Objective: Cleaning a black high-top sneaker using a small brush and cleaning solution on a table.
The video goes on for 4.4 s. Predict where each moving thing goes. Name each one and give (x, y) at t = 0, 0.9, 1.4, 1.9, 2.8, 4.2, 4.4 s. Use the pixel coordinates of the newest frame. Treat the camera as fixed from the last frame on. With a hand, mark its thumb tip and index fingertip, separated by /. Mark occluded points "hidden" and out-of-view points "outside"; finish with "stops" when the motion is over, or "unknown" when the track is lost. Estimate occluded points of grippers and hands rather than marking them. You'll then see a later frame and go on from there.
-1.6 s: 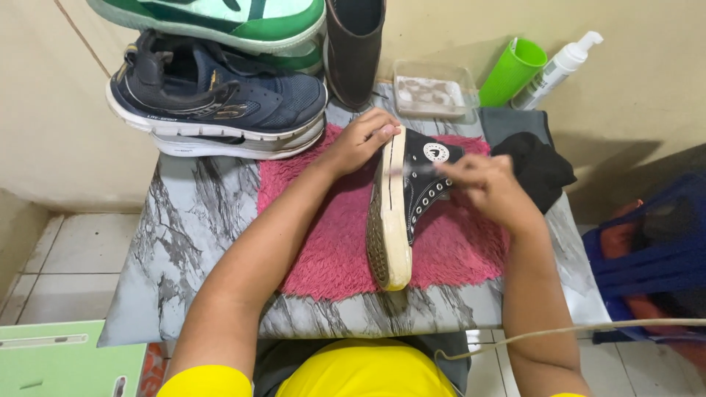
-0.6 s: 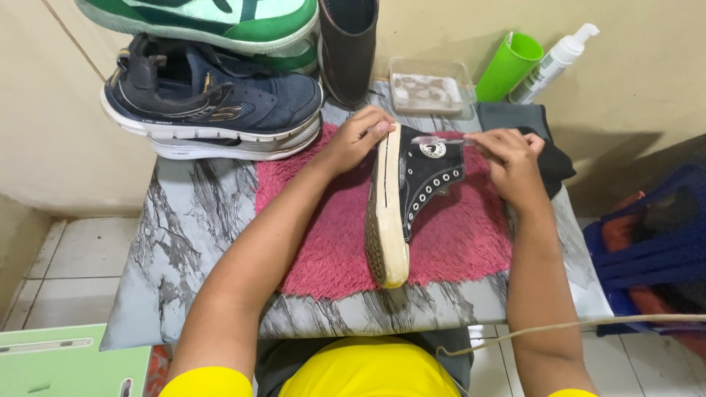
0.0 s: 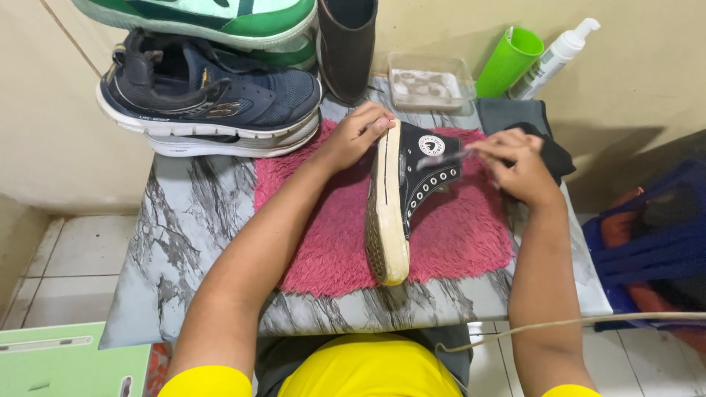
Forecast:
clear toothbrush with red grip: (464, 154) (479, 156) (469, 163) (456, 165) (447, 172) (450, 170) (450, 200)
right hand: (481, 157)/(472, 148) (491, 159)/(481, 149) (477, 165)/(465, 158) (463, 163)/(452, 159) (454, 183)/(440, 171) (461, 184)/(446, 171) (456, 209)/(439, 198)

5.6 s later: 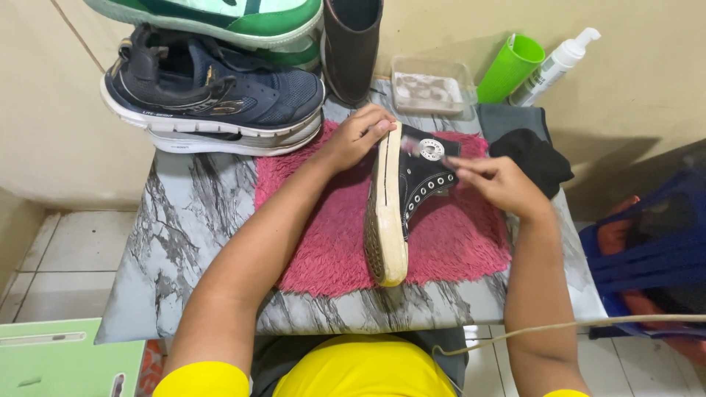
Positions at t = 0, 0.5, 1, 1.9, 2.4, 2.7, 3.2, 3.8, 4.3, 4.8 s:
clear toothbrush with red grip: (447, 161) (450, 166) (451, 209) (449, 149) (439, 187) (440, 166) (440, 242) (423, 250) (419, 252) (413, 233)
right hand: (456, 177)/(446, 164) (461, 183)/(450, 168) (462, 218)/(446, 205) (457, 166)/(447, 153) (453, 198)/(437, 188) (451, 183)/(438, 168) (447, 263)/(445, 269) (426, 266)/(424, 283) (422, 268)/(421, 285) (411, 240)/(410, 260)

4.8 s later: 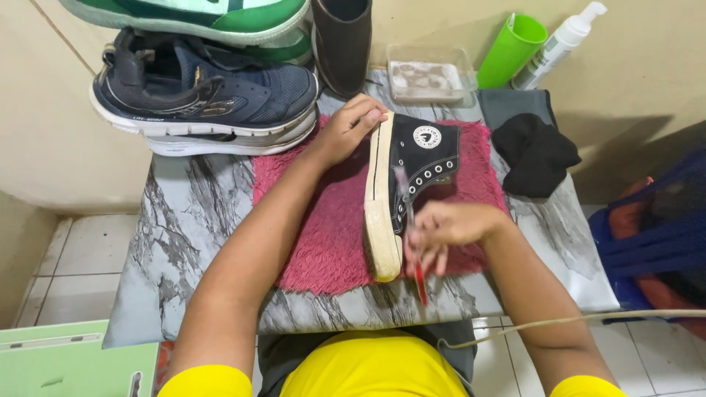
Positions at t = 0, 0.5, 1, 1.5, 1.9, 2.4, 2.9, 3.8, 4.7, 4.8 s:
black high-top sneaker: (396, 186) (393, 185) (391, 186) (394, 187) (393, 186) (369, 181) (347, 187) (342, 189) (416, 182) (412, 180)
clear toothbrush with red grip: (411, 229) (410, 247) (413, 207) (409, 218) (467, 165) (479, 125) (466, 131) (422, 100) (544, 24) (512, 46)
left hand: (379, 111)/(386, 120) (374, 107)/(383, 118) (372, 108)/(379, 119) (377, 110)/(383, 120) (375, 110)/(381, 121) (366, 104)/(361, 122) (342, 104)/(350, 114) (393, 145)/(370, 145) (402, 114)/(401, 125) (396, 112)/(397, 120)
right hand: (409, 237)/(409, 257) (407, 252)/(409, 277) (410, 199)/(405, 219) (404, 215)/(400, 234) (472, 179)/(460, 190) (444, 144)/(463, 155) (441, 145)/(453, 160) (390, 121)/(402, 122) (518, 51)/(528, 61) (522, 61)/(509, 76)

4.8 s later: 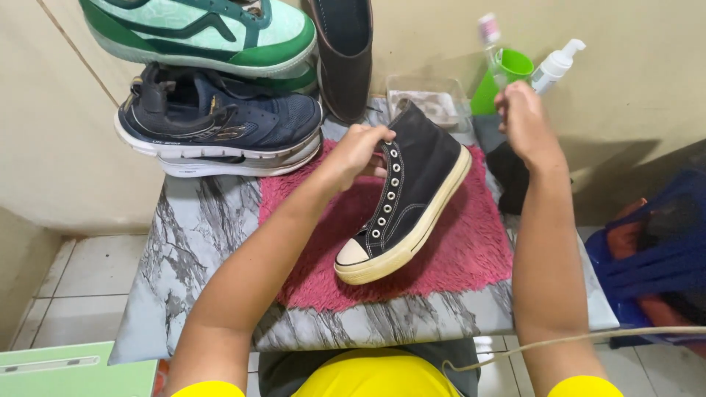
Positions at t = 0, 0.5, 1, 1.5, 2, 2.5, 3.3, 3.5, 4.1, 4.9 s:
black high-top sneaker: (410, 196) (391, 193) (386, 192) (383, 191) (383, 191) (387, 191) (388, 192) stops
clear toothbrush with red grip: (500, 75) (459, 103) (448, 100) (457, 99) (460, 101) (464, 111) (467, 117) (465, 117) (430, 126) (429, 126)
left hand: (395, 133)/(396, 141) (367, 137)/(364, 146) (363, 138)/(359, 142) (348, 125)/(352, 132) (353, 118)/(352, 130) (356, 126)/(358, 129) (355, 129)/(354, 122) (355, 129)/(353, 121) (357, 125)/(359, 123) (359, 124)/(359, 132)
right hand: (510, 88)/(499, 101) (467, 114)/(467, 109) (460, 113)/(451, 104) (469, 114)/(460, 106) (474, 121)/(464, 110) (470, 125)/(468, 115) (473, 131)/(471, 120) (473, 130)/(471, 121) (452, 139)/(438, 129) (452, 141)/(439, 132)

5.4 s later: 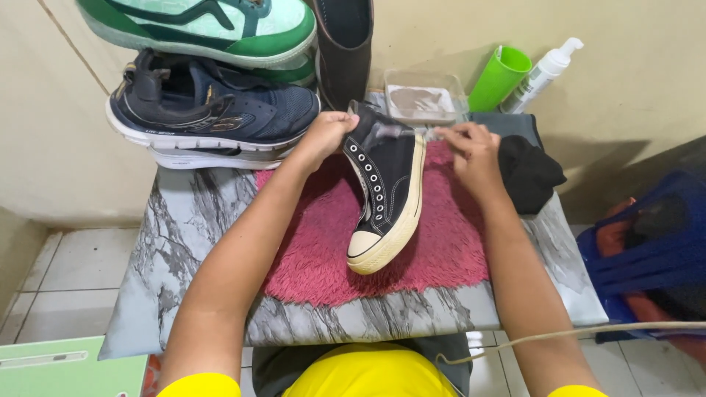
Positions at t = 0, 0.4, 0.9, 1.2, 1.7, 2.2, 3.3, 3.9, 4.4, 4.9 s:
clear toothbrush with red grip: (427, 132) (420, 146) (419, 130) (406, 144) (412, 141) (412, 146) (423, 146) (425, 135) (416, 146) (419, 142)
left hand: (353, 119)/(356, 126) (358, 118)/(358, 123) (364, 119)/(367, 121) (360, 122)/(363, 127) (356, 121)/(360, 128) (357, 120)/(360, 128) (355, 126)/(366, 116) (350, 129)/(358, 117) (349, 119)/(372, 108) (355, 123)/(367, 114)
right hand: (452, 144)/(437, 136) (442, 148)/(425, 145) (437, 146)/(422, 134) (418, 157)/(410, 146) (428, 154)/(416, 144) (428, 159)/(417, 147) (436, 158)/(429, 148) (439, 149)/(432, 139) (429, 158)/(421, 146) (437, 155)/(427, 147)

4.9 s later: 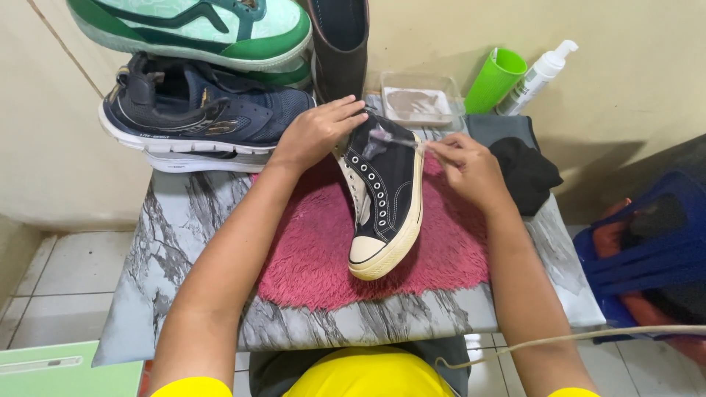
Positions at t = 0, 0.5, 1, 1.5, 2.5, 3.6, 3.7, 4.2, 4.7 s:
black high-top sneaker: (385, 193) (384, 190) (380, 191) (384, 191) (380, 191) (392, 211) (391, 211) (383, 208) (384, 209)
clear toothbrush with red grip: (417, 143) (420, 141) (430, 130) (432, 126) (422, 124) (451, 157) (446, 161) (437, 147) (427, 155)
left hand: (353, 124)/(364, 115) (349, 128)/(360, 116) (347, 120)/(353, 110) (351, 136)/(363, 110) (346, 120)/(350, 116) (395, 143)/(388, 145) (396, 147)/(392, 144) (380, 134)/(389, 132) (386, 149)/(391, 117)
right hand: (435, 156)/(425, 148) (442, 155)/(431, 146) (452, 145)/(438, 134) (449, 132)/(439, 127) (427, 118)/(416, 112) (463, 145)/(449, 127) (460, 147)/(444, 134) (447, 142)/(432, 123) (439, 142)/(421, 123)

